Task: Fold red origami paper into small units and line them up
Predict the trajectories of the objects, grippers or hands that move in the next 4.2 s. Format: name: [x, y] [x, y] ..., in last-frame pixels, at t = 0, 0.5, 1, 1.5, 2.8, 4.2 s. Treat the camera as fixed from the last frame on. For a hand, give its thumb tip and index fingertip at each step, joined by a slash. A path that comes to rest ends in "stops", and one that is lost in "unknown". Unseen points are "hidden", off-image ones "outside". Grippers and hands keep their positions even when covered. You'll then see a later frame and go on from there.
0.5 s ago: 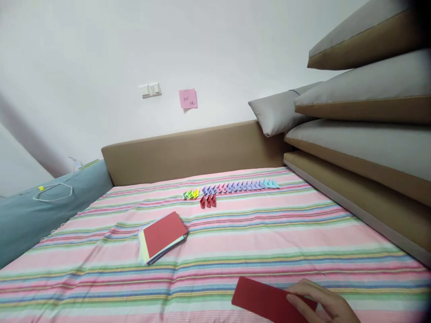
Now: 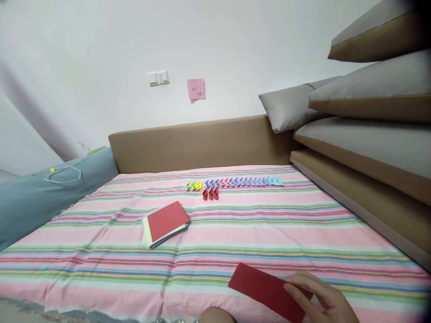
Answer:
red origami paper sheet: hidden [263, 252] [273, 224] [268, 233] [271, 221] [265, 215]

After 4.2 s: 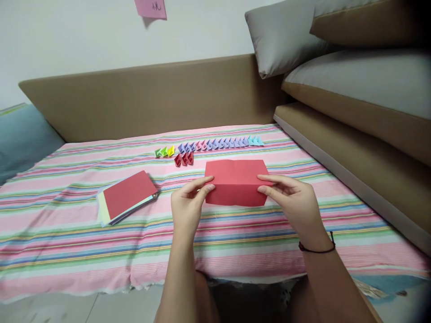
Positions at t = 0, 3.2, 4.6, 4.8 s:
red origami paper sheet: [236, 182] [240, 191] [233, 182] [231, 185]
left hand: [214, 184]/[212, 177] [220, 181]/[226, 178] [245, 194]/[232, 172] [239, 187]/[233, 179]
right hand: [258, 187]/[258, 178] [281, 171]/[291, 154] [245, 184]/[247, 187] [248, 183]/[256, 180]

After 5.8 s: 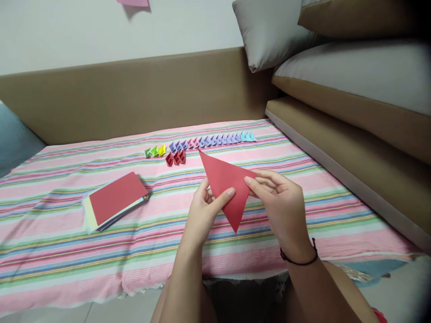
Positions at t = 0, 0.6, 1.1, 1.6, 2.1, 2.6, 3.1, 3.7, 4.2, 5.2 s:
red origami paper sheet: [228, 182] [220, 185] [221, 185] [221, 186] [220, 186] [220, 187] [220, 189] [243, 167] [239, 166] [230, 189]
left hand: [236, 190]/[227, 174] [233, 186]/[220, 181] [234, 188]/[222, 182] [233, 187]/[221, 182] [234, 187]/[222, 182] [234, 188]/[222, 183] [235, 188]/[223, 185] [236, 189]/[223, 176] [223, 190]/[222, 174] [225, 191]/[219, 190]
right hand: [248, 179]/[250, 175] [241, 183]/[244, 177] [243, 183]/[243, 177] [242, 182]/[242, 178] [242, 181]/[243, 176] [242, 183]/[243, 178] [245, 180]/[244, 185] [269, 169]/[264, 172] [264, 174]/[260, 174] [252, 180]/[251, 183]

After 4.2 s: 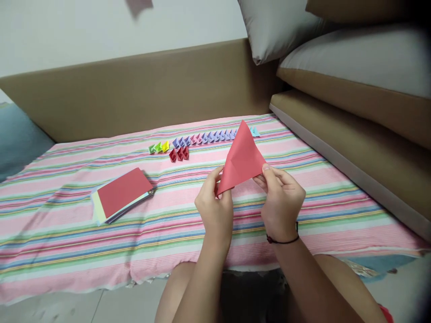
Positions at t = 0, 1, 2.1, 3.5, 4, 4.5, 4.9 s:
red origami paper sheet: [242, 160] [233, 183] [230, 180] [233, 192] [232, 192] [234, 197] [234, 203]
left hand: [225, 184]/[225, 168] [228, 184]/[222, 184] [221, 181]/[208, 169] [220, 180]/[206, 169] [217, 178]/[212, 175] [214, 180]/[209, 177] [227, 184]/[220, 178]
right hand: [267, 167]/[263, 168] [255, 174]/[253, 177] [254, 173]/[251, 174] [252, 179]/[250, 181] [253, 180]/[251, 182] [253, 182]/[252, 186] [248, 185]/[247, 189]

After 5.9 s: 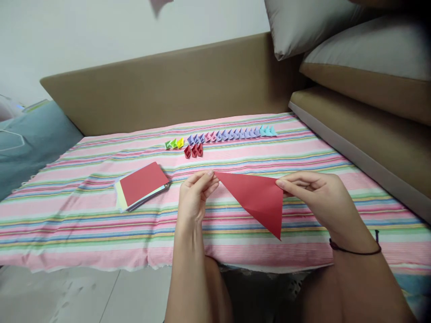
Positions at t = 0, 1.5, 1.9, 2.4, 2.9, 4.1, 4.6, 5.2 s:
red origami paper sheet: [257, 197] [248, 210] [248, 210] [248, 209] [247, 208] [245, 196] [249, 186] [248, 183]
left hand: [213, 172]/[209, 172] [230, 221]/[239, 214] [236, 206]/[236, 204] [235, 207]/[227, 198] [234, 207]/[218, 188] [228, 187]/[230, 186] [239, 193]/[237, 188] [242, 181]/[244, 193]
right hand: [279, 182]/[277, 184] [257, 198]/[260, 200] [258, 199]/[260, 200] [258, 199]/[260, 200] [256, 199]/[260, 200] [262, 185]/[260, 186] [277, 180]/[274, 178] [276, 175]/[272, 176]

